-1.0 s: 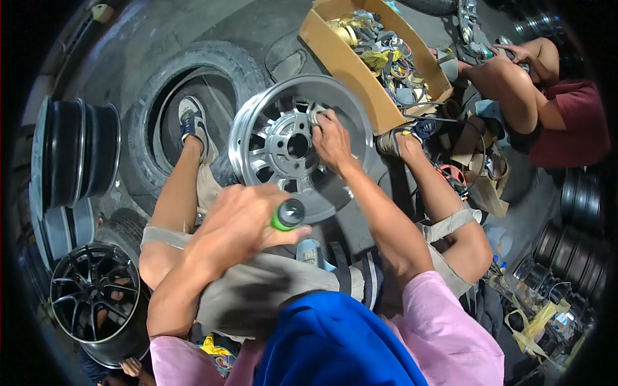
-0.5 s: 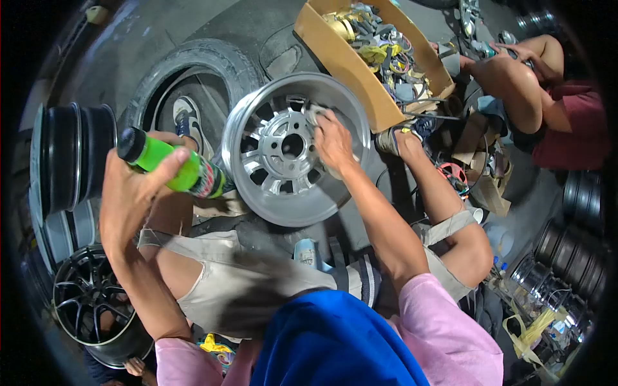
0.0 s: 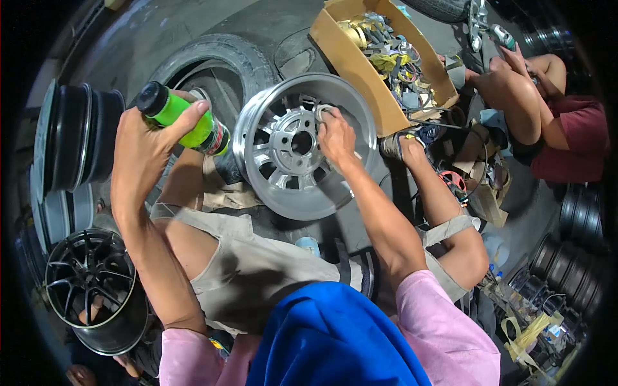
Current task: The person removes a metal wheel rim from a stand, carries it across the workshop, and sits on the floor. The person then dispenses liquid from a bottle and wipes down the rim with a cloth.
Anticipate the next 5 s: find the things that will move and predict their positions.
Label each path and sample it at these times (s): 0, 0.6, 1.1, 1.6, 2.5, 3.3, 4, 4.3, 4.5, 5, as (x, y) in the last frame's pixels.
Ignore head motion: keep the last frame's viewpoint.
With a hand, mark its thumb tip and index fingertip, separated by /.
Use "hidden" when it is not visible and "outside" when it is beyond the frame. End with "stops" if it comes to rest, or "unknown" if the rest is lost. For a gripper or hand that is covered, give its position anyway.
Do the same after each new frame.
green plastic bottle with black cap: (186, 121) (200, 112) (203, 116) (202, 124) (198, 131) (207, 131) (215, 136) (211, 132) (209, 133) (194, 143)
beige wiping cloth: (323, 115) (312, 108) (316, 109) (304, 109) (302, 109) (292, 112) (279, 159) (305, 118) (269, 158) (375, 145)
silver metal wheel rim: (305, 146) (305, 146) (305, 146) (305, 147) (303, 148) (305, 149) (316, 150) (310, 147) (311, 151) (290, 162)
left hand: (203, 104)/(189, 109) (217, 98)/(205, 100) (224, 106)/(208, 107) (219, 117)/(200, 117) (216, 131)/(198, 123) (224, 131)/(203, 126) (239, 127)/(219, 125) (232, 123)/(215, 121) (227, 126)/(214, 121) (208, 140)/(196, 132)
right hand: (324, 124)/(319, 113) (316, 117)/(310, 110) (319, 116)/(312, 109) (310, 127)/(301, 116) (306, 125)/(302, 115) (292, 129)/(289, 113) (272, 120)/(261, 128) (324, 98)/(318, 95) (268, 130)/(262, 133) (347, 167)/(349, 166)

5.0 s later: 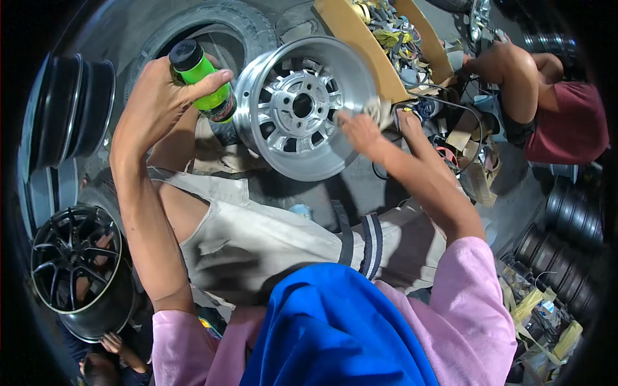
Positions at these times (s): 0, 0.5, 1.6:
green plastic bottle with black cap: (204, 82) (198, 90) (223, 91)
beige wiping cloth: (375, 113) (360, 151) (305, 152)
left hand: (221, 78)/(206, 73) (216, 87)/(198, 83) (243, 90)/(221, 88)
right hand: (346, 132)/(348, 133) (328, 152)/(327, 149) (307, 156)/(303, 152)

